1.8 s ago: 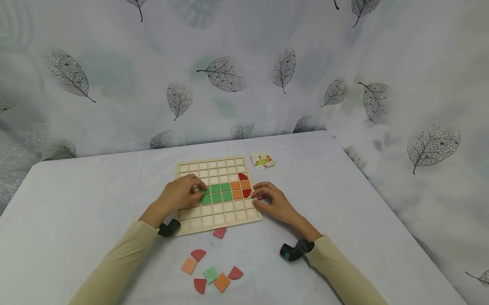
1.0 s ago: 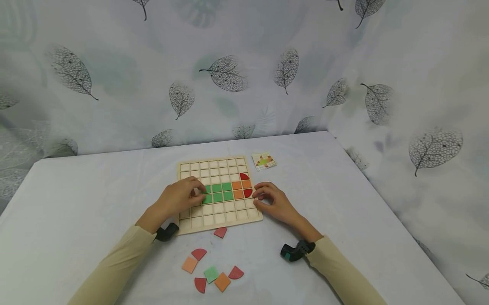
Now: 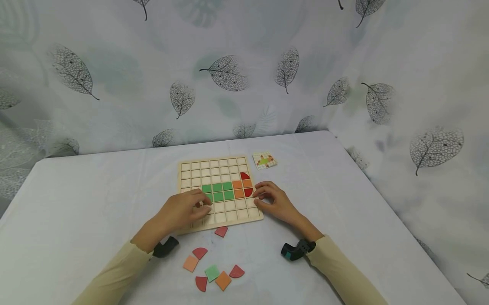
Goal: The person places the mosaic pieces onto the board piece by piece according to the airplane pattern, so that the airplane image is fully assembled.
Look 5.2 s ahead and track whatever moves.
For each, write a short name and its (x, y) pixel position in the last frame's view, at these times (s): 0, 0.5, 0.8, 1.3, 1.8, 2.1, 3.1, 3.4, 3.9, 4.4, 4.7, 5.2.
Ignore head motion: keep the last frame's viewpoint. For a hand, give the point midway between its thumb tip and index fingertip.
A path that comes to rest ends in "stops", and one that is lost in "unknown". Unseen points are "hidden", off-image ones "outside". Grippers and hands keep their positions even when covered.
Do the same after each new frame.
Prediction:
orange square tile: (223, 280) (223, 280) (223, 280) (223, 280) (223, 281) (225, 280) (225, 261) (225, 251) (223, 232) (219, 218) (218, 210) (219, 209)
left hand: (212, 209) (218, 229) (221, 247) (224, 271) (226, 283) (226, 282) (225, 263) (225, 252) (224, 235) (220, 220) (218, 213) (220, 211)

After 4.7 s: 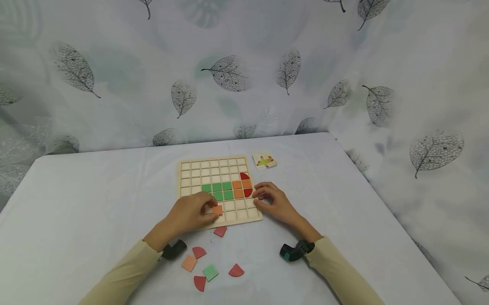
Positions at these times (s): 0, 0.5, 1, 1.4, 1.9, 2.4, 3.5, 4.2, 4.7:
red quarter-circle tile: (221, 231) (221, 231) (221, 231) (221, 231) (221, 231) (221, 231) (221, 244) (221, 238) (221, 232)
left hand: (218, 212) (219, 211) (219, 208) (220, 209) (219, 214) (220, 226) (224, 245) (224, 240) (223, 234)

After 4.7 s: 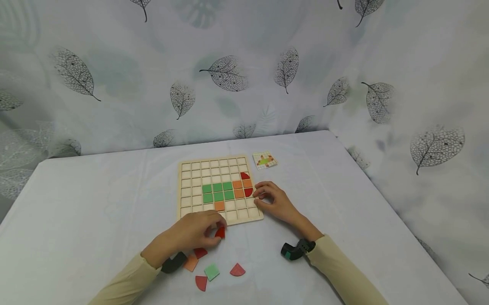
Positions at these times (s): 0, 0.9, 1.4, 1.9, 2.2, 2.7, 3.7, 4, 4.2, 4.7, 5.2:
red quarter-circle tile: (221, 232) (218, 219) (219, 220) (222, 219) stops
left hand: (223, 234) (221, 221) (220, 224) (220, 220) (220, 218) (220, 218) (215, 232) (207, 239) (203, 246) (195, 265) (188, 267)

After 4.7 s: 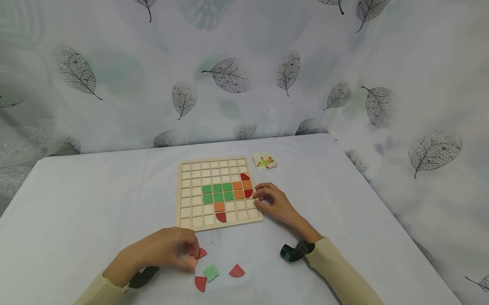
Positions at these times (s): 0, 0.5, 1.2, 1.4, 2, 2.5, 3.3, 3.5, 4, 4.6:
orange square tile: (190, 262) (189, 264) (194, 263) (194, 262) (197, 248) (205, 229) (210, 206) (211, 200) (214, 188) (215, 181)
left hand: (195, 265) (189, 267) (192, 265) (193, 264) (196, 250) (204, 232) (209, 209) (210, 204) (214, 191) (215, 184)

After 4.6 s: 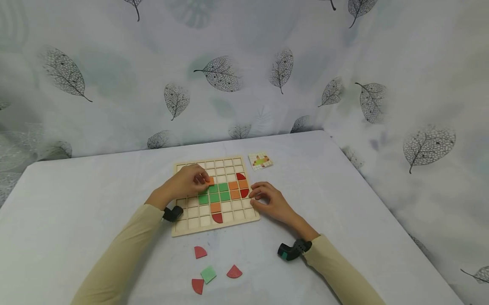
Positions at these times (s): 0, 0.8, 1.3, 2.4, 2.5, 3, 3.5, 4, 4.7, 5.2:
left hand: (210, 185) (213, 182) (213, 183) (211, 195) (211, 198) (210, 214) (207, 235) (200, 253) (205, 254) (205, 254)

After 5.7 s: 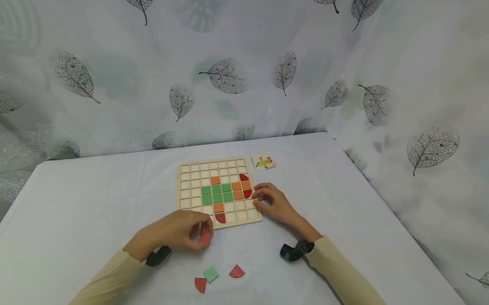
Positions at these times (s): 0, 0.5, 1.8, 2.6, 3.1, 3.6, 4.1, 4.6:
red quarter-circle tile: (206, 238) (209, 220) (209, 185) (206, 175) (208, 173) (211, 171) (214, 172) (215, 172)
left hand: (209, 239) (214, 221) (213, 188) (210, 177) (214, 174) (216, 173) stops

